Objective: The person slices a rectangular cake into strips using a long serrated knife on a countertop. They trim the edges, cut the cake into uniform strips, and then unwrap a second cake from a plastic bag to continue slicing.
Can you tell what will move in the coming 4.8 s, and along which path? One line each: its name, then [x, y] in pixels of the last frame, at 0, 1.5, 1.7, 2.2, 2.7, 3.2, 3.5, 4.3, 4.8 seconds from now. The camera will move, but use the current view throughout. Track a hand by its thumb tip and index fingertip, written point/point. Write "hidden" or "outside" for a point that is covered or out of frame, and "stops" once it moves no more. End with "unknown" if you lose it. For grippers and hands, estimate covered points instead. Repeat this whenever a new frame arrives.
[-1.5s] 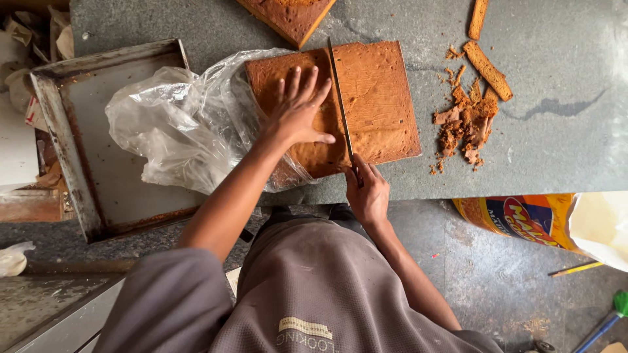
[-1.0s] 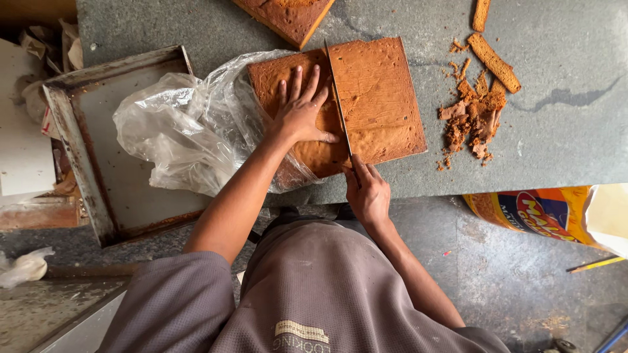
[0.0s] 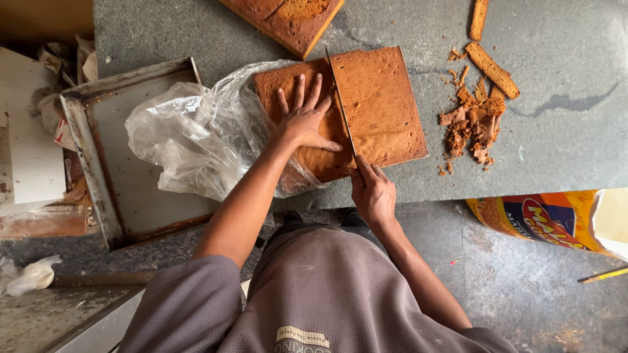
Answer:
long serrated knife with red handle: [343, 116] [342, 122] [344, 125] [358, 134] [363, 141] [362, 148] [360, 164] [356, 172] [349, 177]
right hand: [353, 172]/[359, 157] [349, 168]/[353, 154] [351, 167]/[354, 158] [361, 170]/[363, 159] [366, 174]/[368, 162] [363, 178]/[367, 164] [363, 190]/[368, 177] [358, 187]/[362, 172] [354, 190]/[358, 173]

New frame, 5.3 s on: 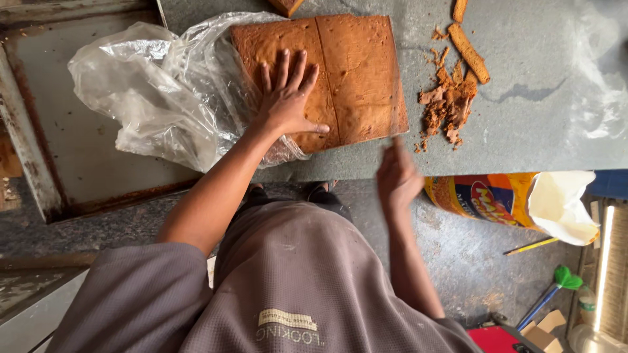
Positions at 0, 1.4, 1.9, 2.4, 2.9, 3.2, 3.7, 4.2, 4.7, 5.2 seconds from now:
long serrated knife with red handle: [395, 116] [462, 93] stops
brown rectangular cake slab: [320, 83] [341, 68] [336, 76] [328, 72] [304, 82] [293, 92] [284, 76] stops
brown half slab of cake: hidden hidden hidden hidden [372, 89] [374, 90] [360, 92] [339, 107] [356, 82] [394, 60]
thin brown patterned board: hidden hidden hidden hidden hidden [403, 48] [395, 62] [336, 69] stops
left hand: [323, 137]/[313, 65] [312, 90]/[291, 62] [315, 93]/[298, 67] [307, 88]/[289, 65] [357, 80]/[322, 55] [351, 77]/[309, 65] [364, 86]/[315, 74] [340, 112]/[299, 92] [367, 61]/[340, 68] [404, 77]/[383, 69]
right hand: [385, 147]/[389, 140] [390, 82]/[383, 51] [397, 89]/[378, 79] [397, 79]/[370, 72] [429, 65]/[381, 56] [413, 75]/[374, 60] [405, 64]/[364, 57] [404, 69]/[386, 65] [403, 88]/[386, 80] [447, 61]/[405, 57]

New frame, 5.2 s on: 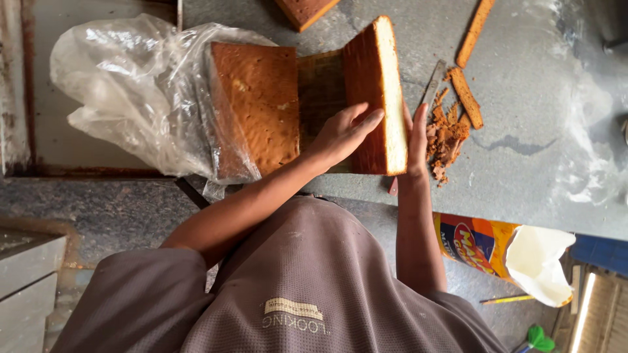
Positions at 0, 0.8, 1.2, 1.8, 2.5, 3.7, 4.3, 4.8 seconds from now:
brown half slab of cake: [375, 98] [399, 107] [433, 119] [443, 125] [437, 126] [536, 178] [563, 188] [563, 188]
left hand: [379, 116]/[364, 104] [391, 192]/[380, 139] [395, 159]/[400, 131] [402, 151]/[406, 132] [406, 139]/[401, 133] [330, 111]/[329, 104] [332, 113]/[329, 107] [379, 119]/[375, 115]
right hand: [427, 108]/[389, 96] [426, 141]/[394, 114] [435, 143]/[408, 117] [441, 142]/[415, 115] [446, 145]/[416, 117] [526, 212]/[522, 173] [557, 288]/[554, 269] [452, 135]/[440, 129]

